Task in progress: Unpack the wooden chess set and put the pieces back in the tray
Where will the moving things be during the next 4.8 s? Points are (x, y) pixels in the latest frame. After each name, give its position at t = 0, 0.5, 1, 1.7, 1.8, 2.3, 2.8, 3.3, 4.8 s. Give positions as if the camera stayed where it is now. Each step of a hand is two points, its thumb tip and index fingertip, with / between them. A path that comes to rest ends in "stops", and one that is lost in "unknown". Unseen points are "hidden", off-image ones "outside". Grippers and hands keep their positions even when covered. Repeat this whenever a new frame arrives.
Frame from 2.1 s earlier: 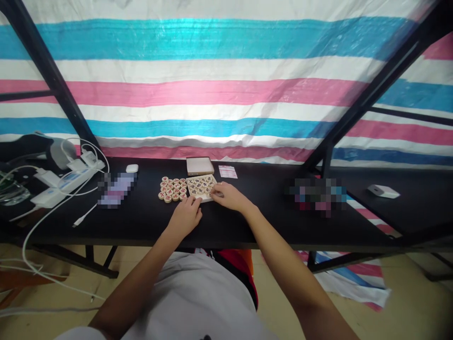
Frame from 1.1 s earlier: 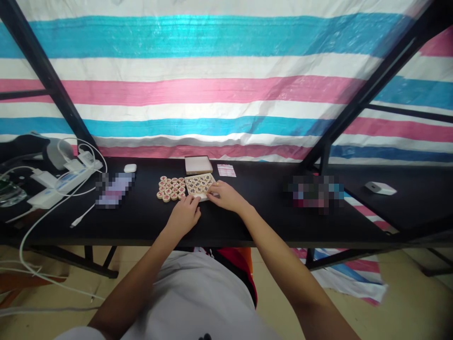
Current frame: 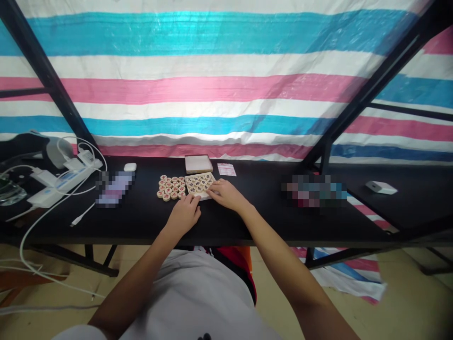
round wooden piece, black character: hidden hidden hidden hidden hidden hidden (213, 192) (226, 198) (226, 198)
right hand: (207, 191)/(208, 196) (207, 191)/(209, 195) (207, 191)/(208, 195) (207, 191)/(209, 195) (208, 191)/(209, 195) (208, 190)/(209, 194) (208, 190)/(209, 194) (220, 182)/(217, 184) (211, 192)/(201, 188)

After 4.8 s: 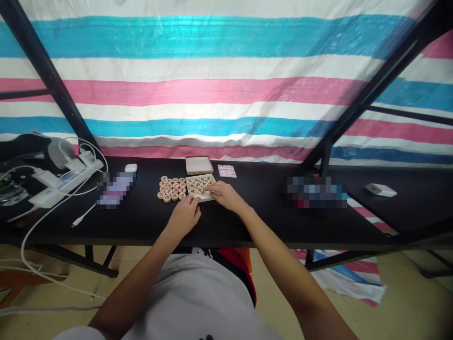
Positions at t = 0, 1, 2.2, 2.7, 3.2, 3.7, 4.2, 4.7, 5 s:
round wooden piece, black character: hidden (209, 191) (227, 186) (233, 195) (233, 196) hidden hidden hidden hidden
right hand: (212, 193)/(201, 189) (213, 193)/(204, 193) (227, 185)/(219, 185) (235, 183)/(230, 181) (235, 198)/(230, 197) (204, 198)/(200, 197) (213, 196)/(209, 192) (217, 194)/(215, 191) (196, 197)/(195, 199)

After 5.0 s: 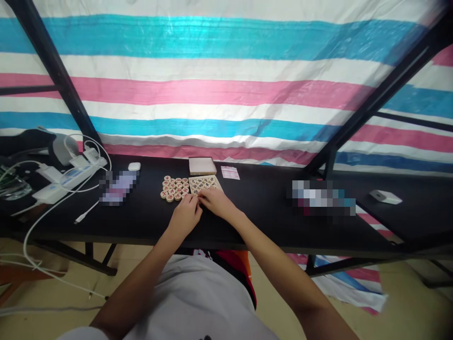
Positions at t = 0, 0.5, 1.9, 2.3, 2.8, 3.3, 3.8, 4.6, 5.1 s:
round wooden piece, red character: hidden hidden (203, 197) (219, 196) stops
round wooden piece, red character: (170, 198) (170, 198) hidden hidden hidden (187, 197) (193, 200) hidden hidden
left hand: (197, 204)/(199, 205) (195, 203)/(197, 203) (204, 201)/(206, 205) (217, 201)/(222, 204) (180, 196)/(181, 195) (187, 203)/(189, 203) (194, 202)/(195, 204) (184, 197)/(187, 195) (185, 201)/(187, 201)
right hand: (199, 197)/(198, 199) (201, 203)/(194, 189) (216, 185)/(213, 182) (217, 185)/(213, 183) (217, 185)/(214, 183) (218, 185)/(214, 184) stops

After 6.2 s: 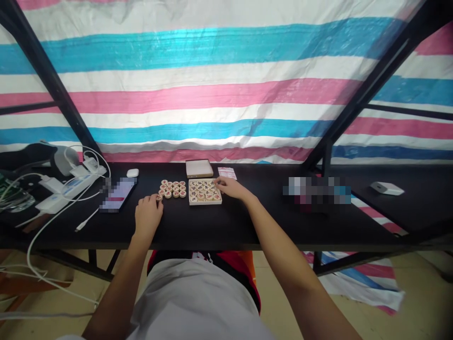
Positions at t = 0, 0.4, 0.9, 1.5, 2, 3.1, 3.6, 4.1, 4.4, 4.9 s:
round wooden piece, red character: (160, 197) (173, 205) (194, 196) hidden hidden hidden hidden hidden hidden hidden
round wooden piece, red character: (168, 195) (168, 195) (168, 195) (166, 195) (166, 195) (210, 179) hidden hidden hidden hidden
round wooden piece, red character: hidden hidden hidden hidden (174, 198) (174, 198) (174, 198) (175, 199) (175, 200) (204, 182)
left hand: (161, 201)/(159, 196) (176, 205)/(175, 207) (193, 201)/(198, 198) (182, 197)/(184, 187) (166, 202)/(168, 191) (213, 184)/(209, 184) (177, 191)/(172, 192) (179, 203)/(177, 203) (178, 204)/(178, 204) (206, 187)/(205, 188)

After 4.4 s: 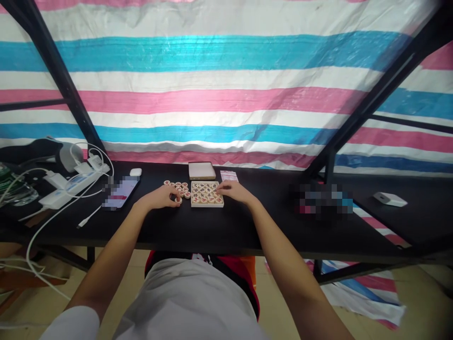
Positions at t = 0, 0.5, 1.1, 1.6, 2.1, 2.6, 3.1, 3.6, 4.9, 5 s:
round wooden piece, red character: (178, 200) (208, 184) hidden hidden hidden hidden hidden hidden hidden hidden
round wooden piece, red character: (188, 195) hidden hidden (187, 192) (190, 186) (201, 191) hidden hidden hidden hidden
left hand: (180, 205)/(180, 204) (209, 189)/(208, 190) (202, 188)/(207, 192) (188, 197)/(188, 194) (192, 192)/(191, 192) (205, 192)/(205, 196) (183, 196)/(181, 195) (188, 196)/(187, 196) (166, 192)/(164, 189) (167, 188)/(164, 186)

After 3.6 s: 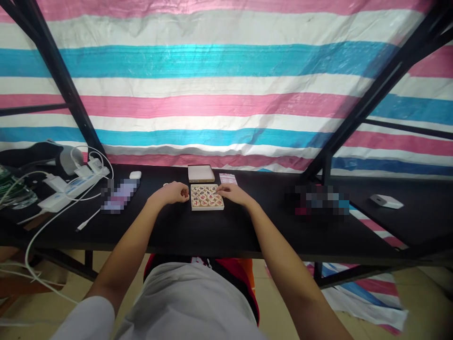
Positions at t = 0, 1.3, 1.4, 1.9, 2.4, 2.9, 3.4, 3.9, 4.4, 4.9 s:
round wooden piece, red character: hidden (164, 190) (166, 188) (205, 189) hidden hidden hidden hidden hidden hidden
round wooden piece, red character: hidden (171, 193) (171, 193) (171, 193) (172, 193) (172, 192) (199, 188) hidden hidden hidden
left hand: (187, 199)/(187, 199) (165, 195)/(163, 192) (166, 191)/(163, 189) (208, 192)/(207, 190) (183, 184)/(182, 185) (174, 196)/(174, 193) (201, 190)/(200, 191) (211, 199)/(211, 198) (169, 190)/(170, 186) (171, 185)/(170, 184)
right hand: (217, 193)/(216, 193) (218, 193)/(216, 193) (217, 192)/(215, 193) (210, 190)/(207, 190) (217, 190)/(217, 189) stops

